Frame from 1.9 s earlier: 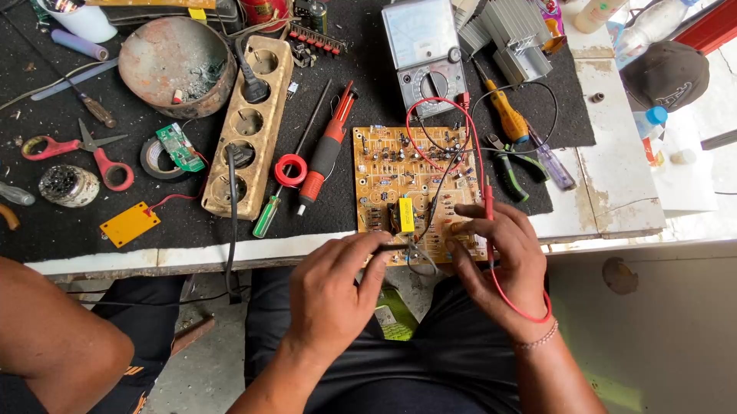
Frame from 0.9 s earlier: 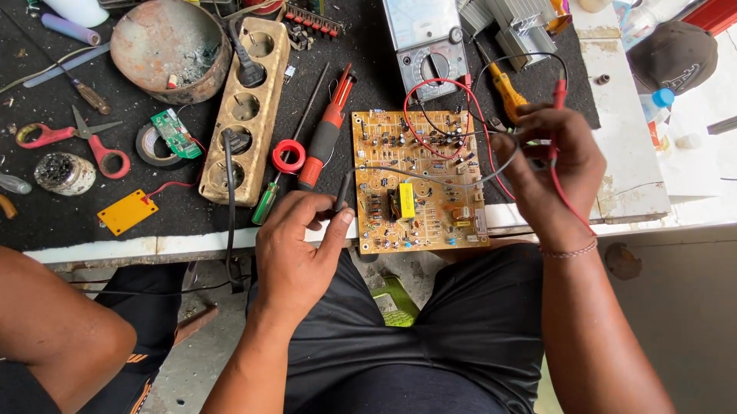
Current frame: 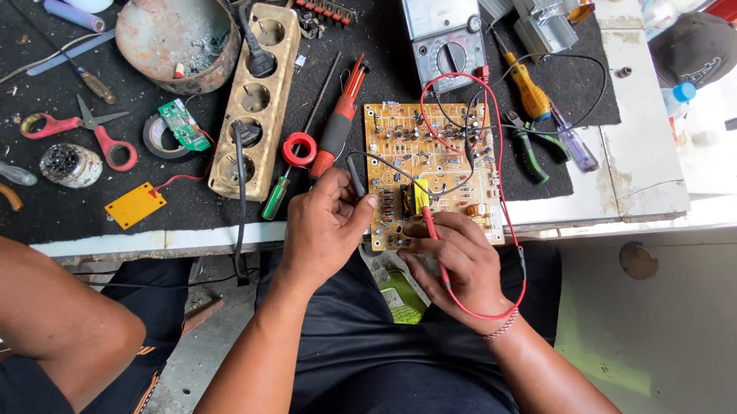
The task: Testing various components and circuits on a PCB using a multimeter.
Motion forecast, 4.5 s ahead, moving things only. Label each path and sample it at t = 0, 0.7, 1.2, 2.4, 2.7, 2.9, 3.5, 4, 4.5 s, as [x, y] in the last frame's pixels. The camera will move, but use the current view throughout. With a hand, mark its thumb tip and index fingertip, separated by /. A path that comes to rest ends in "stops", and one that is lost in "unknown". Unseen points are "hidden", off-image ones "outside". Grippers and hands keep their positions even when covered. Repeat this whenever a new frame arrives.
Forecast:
red multimeter probe: [431, 225] [429, 223] [448, 231] [507, 211] stops
black multimeter probe: [356, 179] [355, 190] [357, 193] [372, 216] [374, 219] [377, 224] [371, 232] [365, 234] [364, 234]
left hand: [368, 199]/[359, 196] [369, 209]/[365, 199] [371, 209]/[368, 199] [388, 227]/[381, 218] [390, 228]/[385, 217] [388, 231]/[385, 218] [382, 237]/[389, 223] stops
right hand: [402, 254]/[406, 249] [399, 244]/[404, 246] [417, 254]/[416, 252] [471, 234]/[474, 221] stops

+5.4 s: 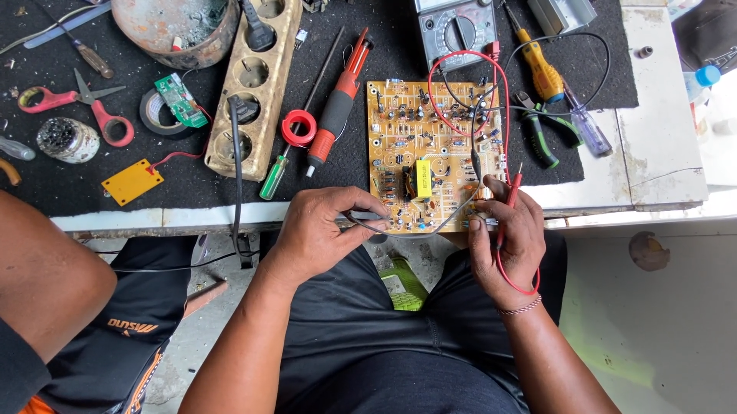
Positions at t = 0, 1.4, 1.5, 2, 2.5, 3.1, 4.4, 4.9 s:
red multimeter probe: [512, 194] [512, 193] [513, 194] [518, 198] [529, 202] stops
black multimeter probe: [365, 215] [367, 217] [373, 214] [342, 181] [324, 168] [322, 168] [326, 178] [357, 184]
left hand: [385, 220]/[388, 210] [386, 223]/[392, 209] [384, 221]/[389, 205] [369, 204]/[366, 186] [350, 194]/[349, 175] [351, 194]/[350, 177] [359, 199]/[354, 184] [370, 195]/[369, 181]
right hand: [474, 219]/[477, 205] [474, 217]/[477, 206] [473, 218]/[476, 205] [486, 219]/[487, 205] [482, 230]/[498, 209] stops

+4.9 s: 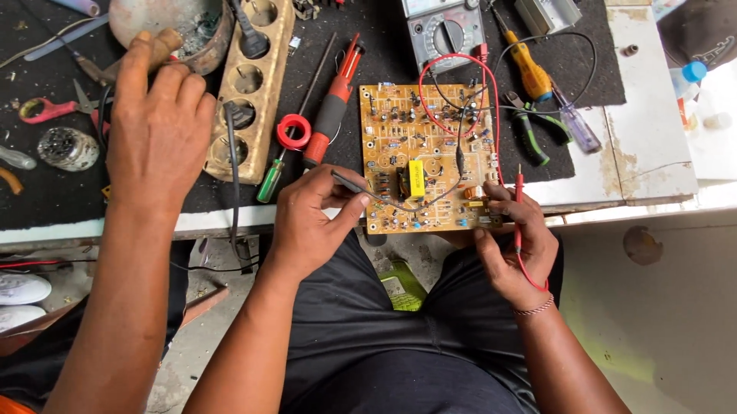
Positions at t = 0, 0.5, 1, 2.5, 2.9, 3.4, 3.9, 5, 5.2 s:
black multimeter probe: [351, 185] [351, 189] [351, 201] [349, 183] [342, 183] [343, 184] [342, 213] [369, 233] [357, 242]
left hand: [364, 195]/[362, 182] [366, 196]/[364, 188] [369, 198]/[367, 195] [352, 177]/[354, 171] [358, 165]/[360, 159] [363, 167]/[365, 159] [363, 203]/[359, 182] [356, 239]/[376, 208] [348, 237]/[373, 215]

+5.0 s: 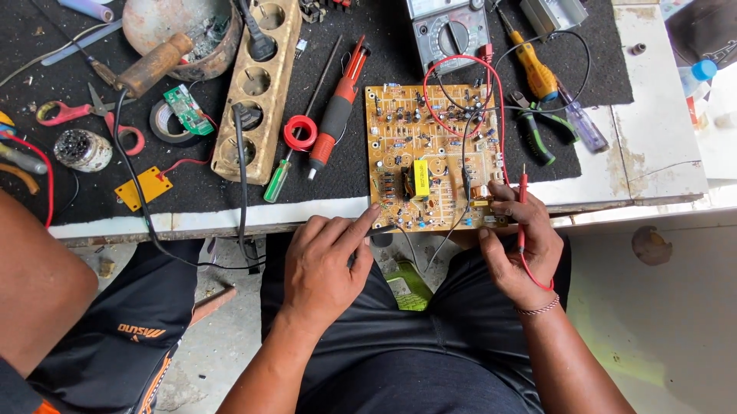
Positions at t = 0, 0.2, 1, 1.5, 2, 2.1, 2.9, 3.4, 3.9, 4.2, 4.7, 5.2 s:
red multimeter probe: [523, 195] [522, 194] [523, 196] [523, 196] [539, 196] [537, 212] [423, 226] [419, 224] [418, 223] [417, 223] [425, 218] [417, 215]
black multimeter probe: [374, 232] [363, 241] [345, 259] [345, 254] stops
left hand: [362, 238]/[381, 207] [353, 236]/[378, 213] [372, 238]/[372, 233] [372, 231]/[373, 228] stops
right hand: [480, 225]/[493, 209] [480, 226]/[493, 210] [480, 225]/[493, 209] [480, 226]/[491, 210] [505, 221]/[510, 200] [522, 237]/[516, 205] [419, 235]/[414, 221] [418, 232]/[412, 217] [416, 231]/[411, 220] [416, 232]/[410, 218] [423, 228]/[414, 212] [414, 231]/[409, 211]

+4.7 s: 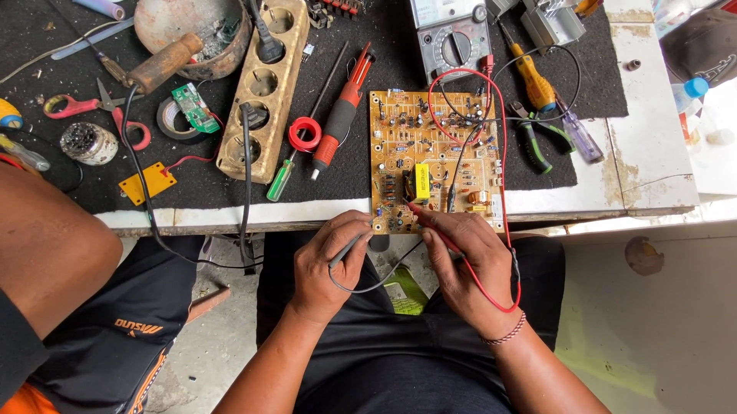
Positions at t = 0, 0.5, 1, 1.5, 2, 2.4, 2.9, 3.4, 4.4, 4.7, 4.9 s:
red multimeter probe: [427, 220] [419, 217] [418, 220] [414, 221] [413, 220] [433, 231] [547, 125] [522, 126] stops
black multimeter probe: [346, 250] [345, 250] [345, 250] [345, 250] [345, 249] [346, 249] [351, 243] [355, 235] [349, 227] stops
left hand: [372, 230]/[374, 228] [373, 230]/[373, 228] [373, 230]/[373, 228] [373, 230]/[373, 228] [373, 230]/[373, 228] [368, 236]/[369, 228] [370, 231]/[370, 221] [371, 229]/[375, 215] stops
right hand: [424, 230]/[416, 213] [415, 232]/[411, 212] [415, 233]/[408, 213] [410, 231]/[406, 213] [411, 231]/[407, 213] [431, 243]/[425, 226] [507, 147]/[532, 112] [489, 154]/[504, 121] stops

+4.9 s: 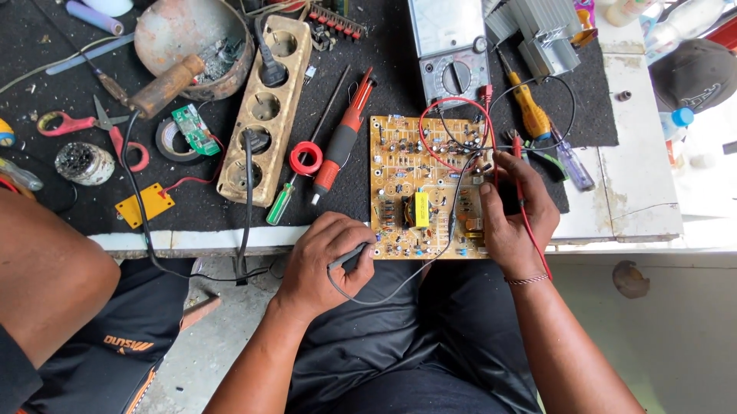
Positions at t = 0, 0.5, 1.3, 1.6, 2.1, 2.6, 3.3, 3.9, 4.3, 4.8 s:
red multimeter probe: [518, 161] [526, 158] [528, 151] [538, 152] [550, 164] [540, 173] [535, 176] [560, 173] [557, 216] [493, 213]
right hand: [488, 183]/[504, 154] [505, 181]/[508, 154] [488, 181]/[509, 147] [510, 180]/[520, 150] [525, 193]/[541, 159] [525, 190]/[531, 163] [516, 193]/[525, 166] [549, 186]/[554, 157] [598, 223]/[561, 204] [450, 244]/[470, 215]

